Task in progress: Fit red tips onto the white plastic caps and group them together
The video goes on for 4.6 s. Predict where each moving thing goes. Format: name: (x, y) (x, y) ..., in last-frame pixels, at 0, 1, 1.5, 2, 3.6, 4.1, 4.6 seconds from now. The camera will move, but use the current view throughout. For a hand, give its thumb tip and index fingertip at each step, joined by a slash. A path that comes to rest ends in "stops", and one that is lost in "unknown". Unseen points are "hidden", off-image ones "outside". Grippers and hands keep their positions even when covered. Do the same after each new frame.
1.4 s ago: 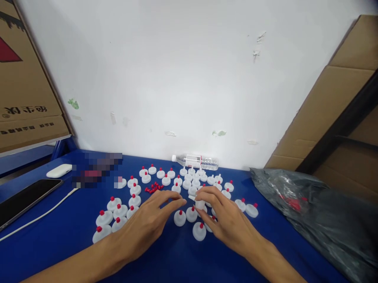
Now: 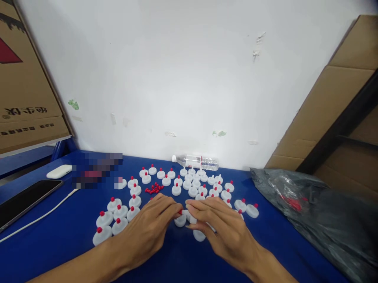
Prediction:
white plastic cap: (191, 216) (210, 181) (209, 184) hidden hidden hidden hidden
small red tip: (180, 212) (210, 174) hidden hidden hidden hidden hidden
left hand: (165, 213)/(181, 217) (155, 186)/(160, 193) (148, 190)/(156, 197) unknown
right hand: (195, 222)/(188, 213) (214, 187)/(205, 177) (212, 190)/(205, 180) (212, 191)/(204, 182) unknown

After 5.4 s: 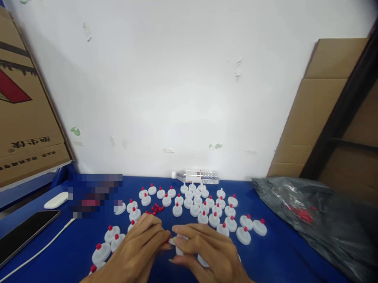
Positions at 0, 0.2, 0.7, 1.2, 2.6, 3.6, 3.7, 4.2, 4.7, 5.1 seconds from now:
white plastic cap: (179, 245) (183, 245) (209, 200) (213, 191) hidden (213, 199) stops
white plastic cap: hidden hidden hidden hidden (203, 196) (178, 227) (177, 232) (172, 238) (186, 215) (204, 195)
small red tip: hidden hidden hidden hidden hidden hidden (168, 229) (164, 229) (184, 203) hidden
left hand: (160, 238)/(169, 250) (162, 239)/(173, 250) (153, 202)/(156, 207) (149, 207)/(153, 214) (147, 214)/(148, 219) (167, 227)/(172, 225) (167, 228)/(172, 227) (162, 227)/(163, 238) (157, 205)/(159, 206) (151, 210)/(150, 215)
right hand: (176, 258)/(175, 248) (178, 260)/(175, 249) (211, 203)/(204, 199) (210, 184)/(215, 197) (206, 190)/(208, 192) (183, 232)/(175, 218) (181, 235)/(174, 221) (177, 239)/(168, 234) (192, 214)/(184, 211) (210, 192)/(202, 189)

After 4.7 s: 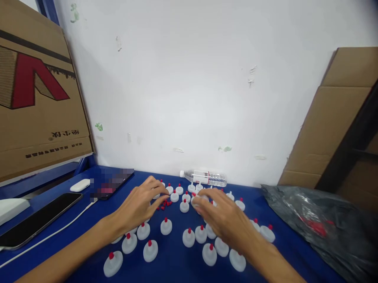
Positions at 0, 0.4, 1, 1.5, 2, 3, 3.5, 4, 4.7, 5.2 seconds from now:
white plastic cap: (197, 201) (211, 191) (212, 195) stops
white plastic cap: hidden hidden hidden hidden (211, 194) (188, 212) (186, 217) (213, 198) (242, 199) (242, 200)
small red tip: (194, 195) hidden hidden hidden hidden (213, 190) stops
small red tip: hidden hidden hidden hidden hidden hidden (175, 215) (212, 204) (242, 195) (243, 195)
left hand: (167, 196)/(169, 198) (160, 202)/(159, 206) (158, 206)/(158, 212) (162, 195)/(161, 200) (165, 195)/(167, 197) (163, 213)/(181, 212) (167, 214)/(175, 221) (173, 206)/(178, 205) (157, 204)/(162, 209) unknown
right hand: (200, 207)/(192, 204) (217, 191)/(209, 188) (216, 193)/(210, 196) (214, 195)/(216, 209) (212, 184)/(215, 198) (188, 223)/(183, 206) (184, 229)/(180, 219) (214, 198)/(204, 194) (242, 186)/(238, 193) (235, 187)/(231, 198)

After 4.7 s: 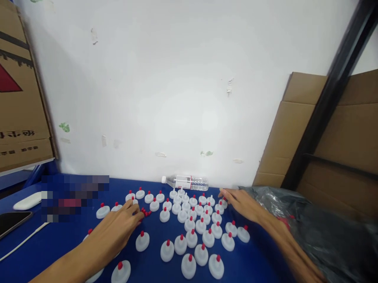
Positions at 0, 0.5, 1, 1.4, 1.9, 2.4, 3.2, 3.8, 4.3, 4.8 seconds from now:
white plastic cap: (211, 200) (214, 200) (212, 188) (173, 218) (165, 233) (164, 235) (200, 197) (215, 197) stops
white plastic cap: hidden hidden hidden hidden hidden hidden hidden hidden (191, 224) (184, 216)
small red tip: hidden hidden (148, 213) (149, 218) (151, 225) (154, 235) (196, 187) hidden hidden (216, 194)
right hand: (223, 189)/(219, 197) (216, 192)/(213, 202) (212, 190)/(206, 185) (182, 229)/(167, 222) (169, 245)/(161, 234) (172, 243)/(162, 245) (197, 200)/(192, 192) (215, 191)/(217, 204) (213, 192)/(215, 204) (187, 217)/(179, 215)

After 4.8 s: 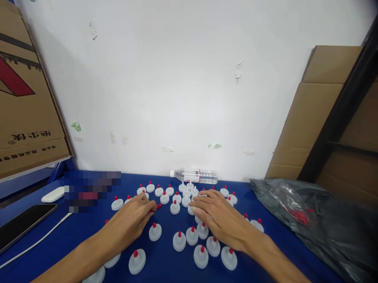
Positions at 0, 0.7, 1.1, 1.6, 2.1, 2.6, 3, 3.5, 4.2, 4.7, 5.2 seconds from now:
white plastic cap: (193, 209) (194, 210) (182, 219) (178, 223) (176, 230) (174, 233) (173, 227) (192, 211) (187, 219) stops
small red tip: (155, 209) (159, 206) (162, 212) (166, 221) (164, 230) hidden hidden hidden (188, 212) stops
left hand: (150, 208)/(154, 214) (156, 206)/(164, 203) (158, 219)/(172, 213) (161, 223)/(172, 220) (158, 228)/(161, 245) (160, 228)/(158, 248) (160, 219)/(160, 236) (149, 200)/(151, 206) (149, 204)/(148, 209) (145, 208)/(146, 216) (144, 206)/(152, 209)
right hand: (196, 210)/(188, 209) (192, 214)/(183, 202) (182, 229)/(174, 213) (180, 231)/(170, 224) (183, 235)/(166, 238) (183, 240)/(169, 251) (176, 235)/(168, 235) (192, 210)/(188, 209) (195, 207)/(186, 204) (196, 206)/(191, 199) (198, 205)/(191, 204)

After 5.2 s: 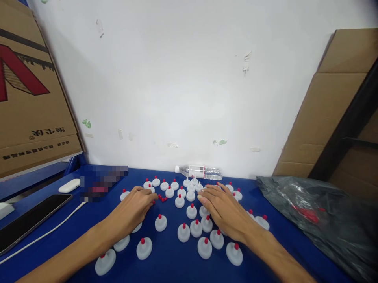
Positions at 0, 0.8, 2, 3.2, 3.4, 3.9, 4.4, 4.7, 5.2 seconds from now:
white plastic cap: (200, 197) (184, 216) (179, 223) (202, 195) (199, 197) (199, 197) hidden hidden hidden
white plastic cap: hidden hidden (197, 187) hidden hidden (195, 185) (186, 184) (178, 201) (174, 200)
small red tip: (154, 203) hidden (168, 224) hidden hidden (200, 191) hidden hidden hidden
left hand: (150, 198)/(157, 201) (162, 218)/(179, 213) (163, 221)/(170, 231) (150, 202)/(157, 203) (150, 203)/(156, 206) (157, 203)/(156, 207) (163, 204)/(173, 198) (161, 203)/(174, 197) (159, 204)/(173, 200)
right hand: (202, 198)/(195, 198) (184, 222)/(175, 208) (184, 230)/(179, 236) (203, 197)/(196, 194) (203, 198)/(195, 196) (196, 180)/(198, 191) (184, 187)/(177, 178) (177, 211)/(167, 180) (174, 207)/(165, 178)

